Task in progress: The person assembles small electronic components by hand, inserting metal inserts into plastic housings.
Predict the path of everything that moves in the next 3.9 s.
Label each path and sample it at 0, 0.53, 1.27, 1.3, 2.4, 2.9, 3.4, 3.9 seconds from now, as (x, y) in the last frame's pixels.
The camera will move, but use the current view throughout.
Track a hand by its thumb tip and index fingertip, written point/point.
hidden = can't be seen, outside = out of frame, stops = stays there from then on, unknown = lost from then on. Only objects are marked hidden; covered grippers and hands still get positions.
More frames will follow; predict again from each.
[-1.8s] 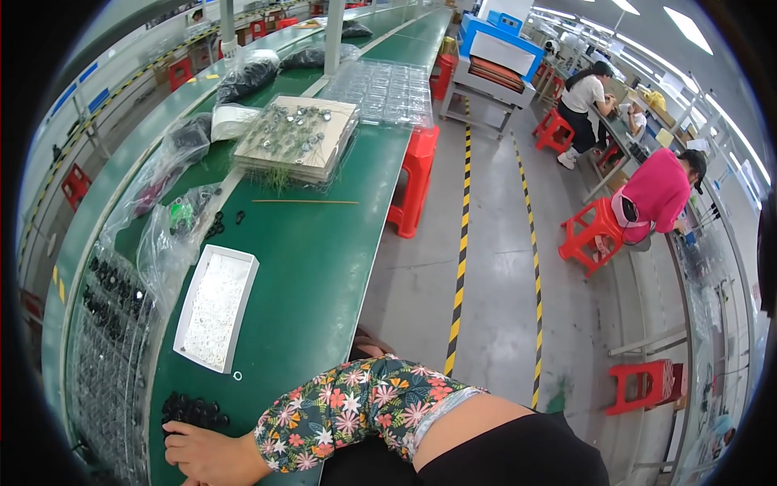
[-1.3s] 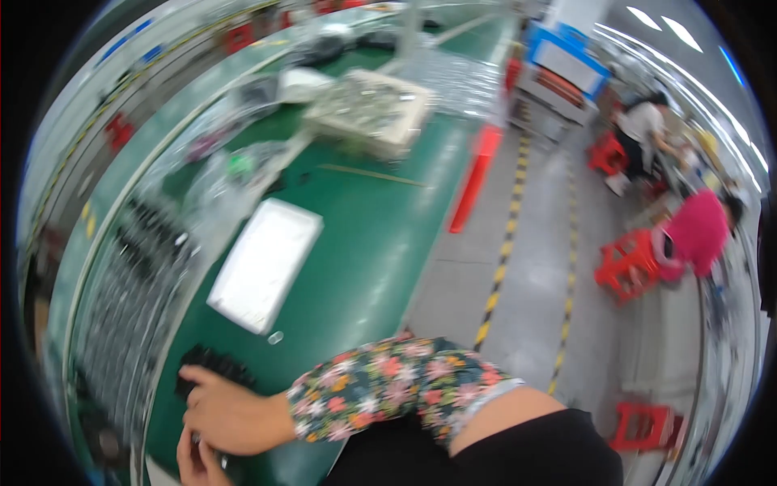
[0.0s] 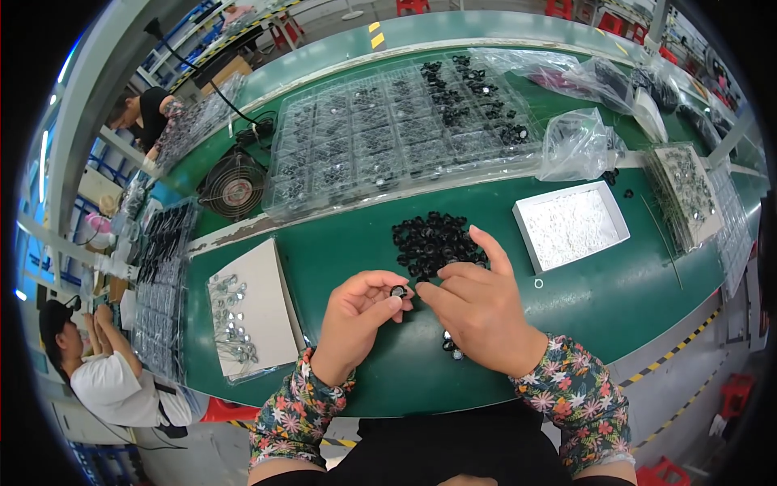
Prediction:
black housing with wired metal insert: (398, 293) (432, 317) (453, 325) stops
round silver insert with thin wires: hidden (386, 291) (389, 293) (389, 293) (400, 300) (409, 309) (406, 308) (410, 303)
left hand: (403, 301)/(408, 279) (439, 329)/(442, 308) (404, 304)/(414, 291) (395, 300)/(403, 286) (402, 308)/(403, 296) (403, 305)/(403, 297) (398, 308)/(407, 297) (401, 306)/(412, 292)
right hand: (445, 300)/(432, 291) (504, 298)/(508, 301) (478, 307)/(476, 299) (476, 304)/(474, 297) (428, 306)/(430, 299) (424, 311)/(429, 302) (423, 317)/(425, 307) (428, 313)/(427, 301)

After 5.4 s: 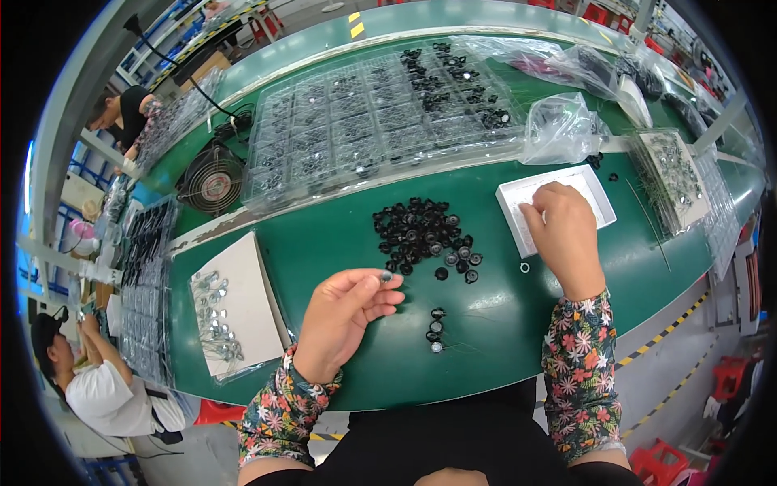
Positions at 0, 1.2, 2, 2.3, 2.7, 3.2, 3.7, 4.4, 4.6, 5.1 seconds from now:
round silver insert with thin wires: (386, 276) (465, 229) (419, 281) (418, 280) (419, 281) (419, 283) (420, 286) (421, 287) (420, 288) (414, 287)
round black plastic housing: (441, 273) (441, 273) (407, 273) (411, 276) stops
left hand: (373, 280)/(389, 275) (431, 293)/(437, 267) (396, 277)/(413, 256) (399, 281)/(415, 262) (402, 284)/(416, 266) (399, 282)/(418, 265) (400, 286)/(416, 267) (408, 294)/(420, 275) (410, 299)/(422, 277) (408, 292)/(420, 272)
right hand: (533, 208)/(538, 204) (474, 239)/(480, 225) (429, 290)/(437, 275) (429, 286)/(437, 273) (430, 289)/(438, 274) (428, 292)/(436, 278) (428, 294)/(438, 279) (431, 294)/(438, 280) (431, 296)/(437, 281) (430, 295)/(432, 276)

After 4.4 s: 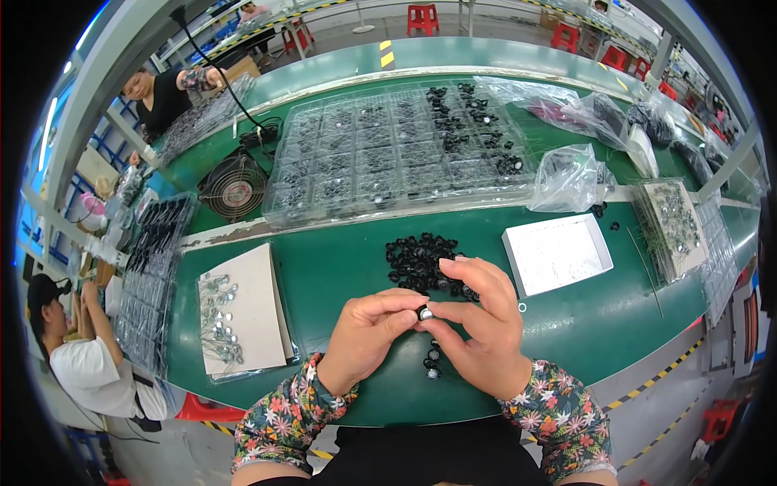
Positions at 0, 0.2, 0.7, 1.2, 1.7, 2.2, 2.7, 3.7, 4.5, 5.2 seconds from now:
round silver insert with thin wires: (426, 315) (425, 315) (420, 314) (419, 314) (416, 311) (423, 318) (420, 310) (416, 296) (406, 300) (429, 324)
round black plastic housing: (422, 311) (421, 312) (418, 309) (418, 311) (418, 309) (427, 317) (421, 304) (416, 296) (407, 301) (430, 324)
left hand: (413, 319)/(427, 303) (415, 324)/(428, 305) (413, 318)/(426, 300) (413, 317)/(425, 301) (411, 315)/(424, 297) (421, 327)/(436, 304) (417, 312)/(430, 293) (419, 310)/(427, 283) (405, 307)/(413, 288) (430, 336)/(444, 319)
right hand: (435, 322)/(443, 309) (435, 324)/(442, 311) (434, 322)/(438, 305) (423, 322)/(437, 310) (426, 318)/(440, 306) (431, 325)/(444, 308) (433, 311)/(445, 297) (435, 305)/(435, 292) (455, 307)/(452, 302) (483, 340)/(483, 337)

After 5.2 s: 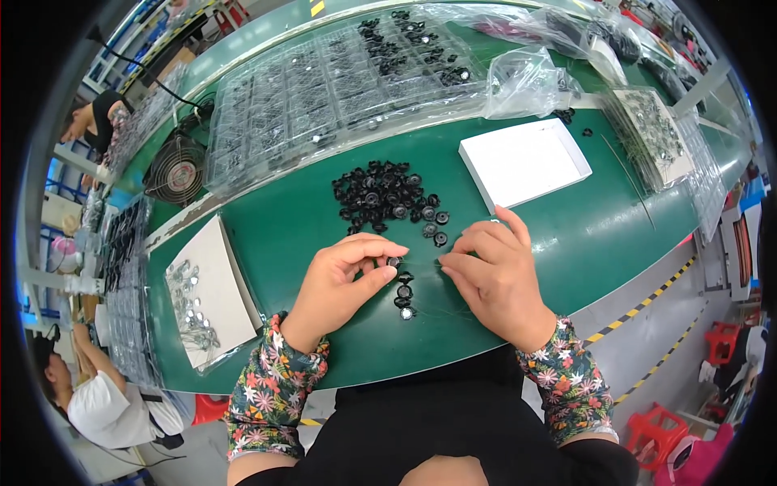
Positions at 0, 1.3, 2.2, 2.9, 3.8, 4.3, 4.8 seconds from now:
bunch of assembled black housings with wires: (404, 303) (403, 301) hidden (398, 286) (400, 281) (402, 278) (415, 73)
left hand: (397, 275)/(408, 252) (418, 310)/(422, 287) (420, 295)/(418, 290) (420, 290)/(416, 284) (422, 295)/(421, 286) (425, 289)/(422, 258) (425, 290)/(423, 246)
right hand: (457, 270)/(456, 267) (446, 312)/(444, 289) (439, 299)/(441, 290) (432, 299)/(436, 286) (436, 295)/(438, 282) (430, 269)/(446, 262) (422, 63)/(439, 63)

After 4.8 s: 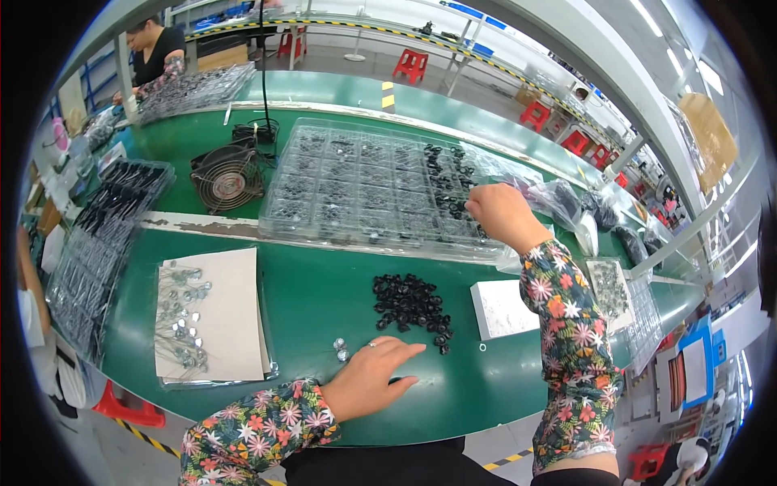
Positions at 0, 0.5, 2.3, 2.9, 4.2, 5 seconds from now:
bunch of assembled black housings with wires: (467, 216) (478, 228) hidden hidden hidden hidden
round silver insert with thin wires: (342, 355) (342, 355) (344, 334) (355, 344) (375, 354) (390, 344)
left hand: (418, 382)/(427, 348) (416, 383)/(426, 354) (335, 356)/(340, 350) (348, 358)/(347, 350) (361, 359)/(370, 349) (376, 344)/(386, 338)
right hand: (471, 209)/(480, 212) (490, 219)/(485, 218) (374, 361)/(370, 349) (363, 367)/(366, 354) (389, 365)/(389, 352) (395, 355)/(407, 344)

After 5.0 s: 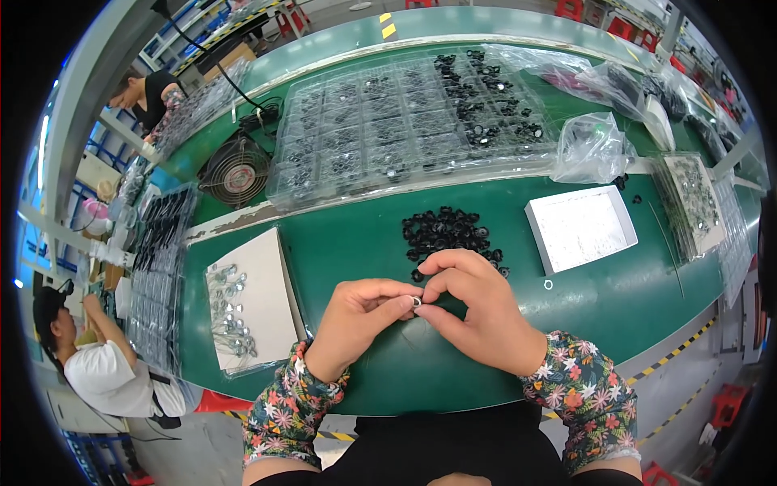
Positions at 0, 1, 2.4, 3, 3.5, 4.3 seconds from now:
round silver insert with thin wires: (415, 301) (412, 300) (418, 296) (413, 285) (423, 291) (419, 286)
left hand: (411, 300)/(424, 290) (406, 300)/(416, 285) (410, 302)/(417, 287) (397, 282)/(413, 284) (412, 292)/(424, 288) (416, 296)/(420, 285)
right hand: (432, 310)/(440, 297) (431, 312)/(431, 297) (433, 297)/(441, 296) (558, 215)/(565, 211) (444, 299)/(448, 287) (433, 292)/(440, 286)

